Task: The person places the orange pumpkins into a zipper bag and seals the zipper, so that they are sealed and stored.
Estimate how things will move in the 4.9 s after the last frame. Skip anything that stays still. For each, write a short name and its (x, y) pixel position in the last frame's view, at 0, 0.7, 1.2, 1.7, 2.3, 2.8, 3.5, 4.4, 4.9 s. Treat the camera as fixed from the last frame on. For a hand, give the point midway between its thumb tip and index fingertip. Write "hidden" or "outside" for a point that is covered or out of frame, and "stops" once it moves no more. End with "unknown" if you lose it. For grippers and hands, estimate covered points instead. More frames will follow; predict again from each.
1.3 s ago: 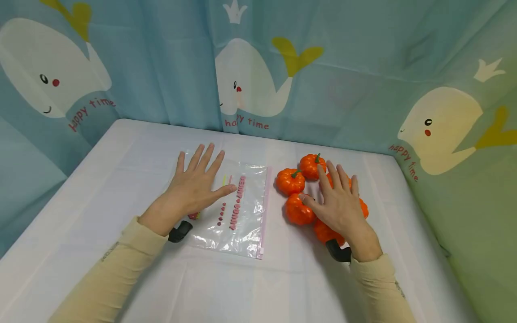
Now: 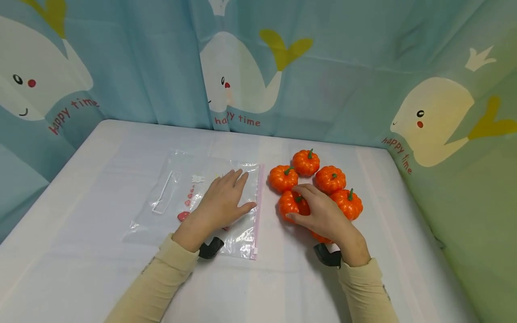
clear zipper bag with pink seal: (199, 203) (198, 202) (199, 197) (198, 197) (197, 197) (199, 195) (196, 193) (197, 188) (197, 188)
small orange pumpkin: (293, 205) (293, 205) (293, 205) (293, 205) (293, 205) (289, 206) (283, 206) (270, 195) (264, 194)
left hand: (250, 189) (256, 210) (250, 207) (245, 219) (241, 219) (243, 218) (240, 216) (241, 203) (243, 204)
right hand: (290, 203) (291, 204) (291, 205) (290, 205) (290, 204) (289, 206) (282, 209) (269, 197) (263, 196)

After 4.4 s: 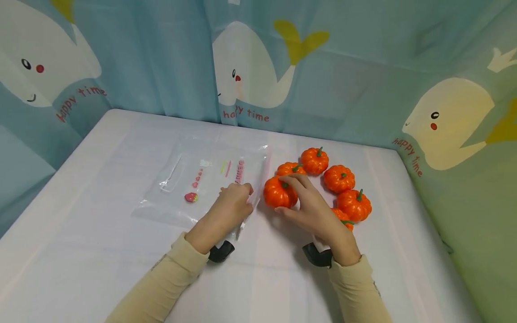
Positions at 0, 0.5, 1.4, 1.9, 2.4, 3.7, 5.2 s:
clear zipper bag with pink seal: (208, 184) (207, 184) (217, 178) stops
small orange pumpkin: (279, 193) (273, 192) (270, 195) (269, 198) (265, 196) (239, 188) (233, 186)
left hand: (249, 200) (251, 201) (258, 189) (266, 197) (268, 195) (267, 185) (268, 187)
right hand: (278, 195) (272, 193) (269, 197) (268, 199) (268, 198) (268, 208) (289, 179)

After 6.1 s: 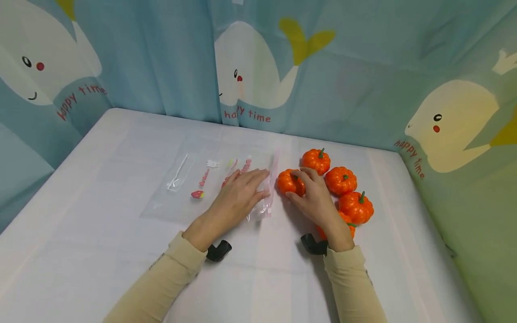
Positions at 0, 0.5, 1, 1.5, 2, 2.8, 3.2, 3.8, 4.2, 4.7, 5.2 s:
small orange pumpkin: (234, 188) hidden hidden hidden (232, 188) (223, 191) (217, 193) (210, 197) (206, 197) (198, 198) (196, 199)
small orange pumpkin: (291, 183) (289, 183) (288, 183) (283, 183) (274, 190) (263, 195) (255, 197) (252, 196) (248, 194) hidden hidden
right hand: (289, 185) (287, 185) (285, 187) (281, 188) (271, 195) (271, 194) (267, 195) (268, 197) (267, 200) (268, 201) (289, 193)

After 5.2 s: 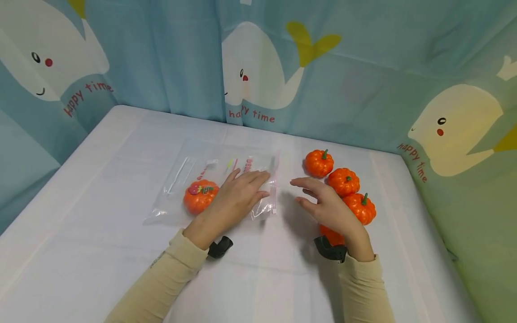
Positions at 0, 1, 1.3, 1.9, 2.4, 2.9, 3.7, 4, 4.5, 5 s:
small orange pumpkin: (335, 230) (335, 230) (336, 230) (324, 213) (313, 212) (310, 208) (303, 197) (300, 197) (294, 197) (290, 198)
right hand: (293, 193) (322, 218) (322, 220) (318, 199) (313, 197) (305, 203) (306, 197) (303, 198) (296, 198) (292, 198)

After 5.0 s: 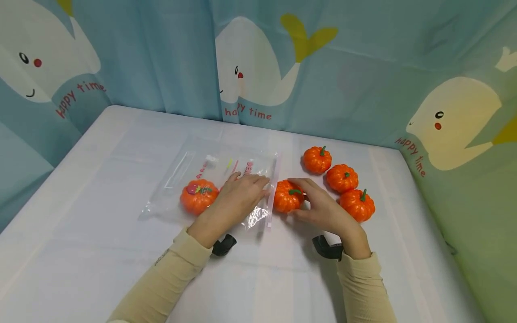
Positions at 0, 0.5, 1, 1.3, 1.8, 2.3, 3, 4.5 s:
small orange pumpkin: (200, 196) (200, 196) (194, 196) (187, 195) (182, 194) (175, 192) stops
small orange pumpkin: (288, 196) (276, 198) (267, 201) (260, 202) (254, 201) (250, 202) stops
left hand: (269, 188) (268, 180) (267, 178) (269, 178) (267, 179) (269, 179) (268, 179) (280, 187)
right hand: (290, 196) (278, 200) (274, 199) (265, 200) (264, 201) (259, 202) (284, 191) (348, 193)

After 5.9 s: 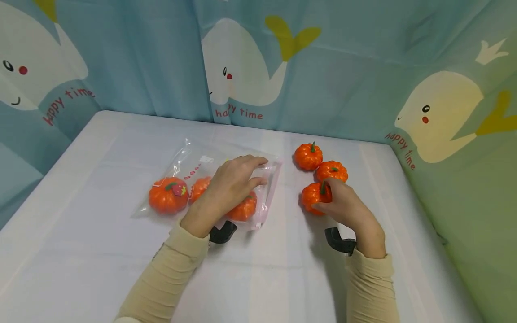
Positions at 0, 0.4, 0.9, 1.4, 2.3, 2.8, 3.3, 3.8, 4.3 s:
small orange pumpkin: (317, 198) (306, 195) (287, 186) (278, 183) (273, 189) (266, 192) (266, 188) (258, 191) (257, 190)
right hand: (318, 197) (308, 195) (287, 188) (278, 184) (276, 187) (272, 189) (269, 187) (269, 188) (266, 194)

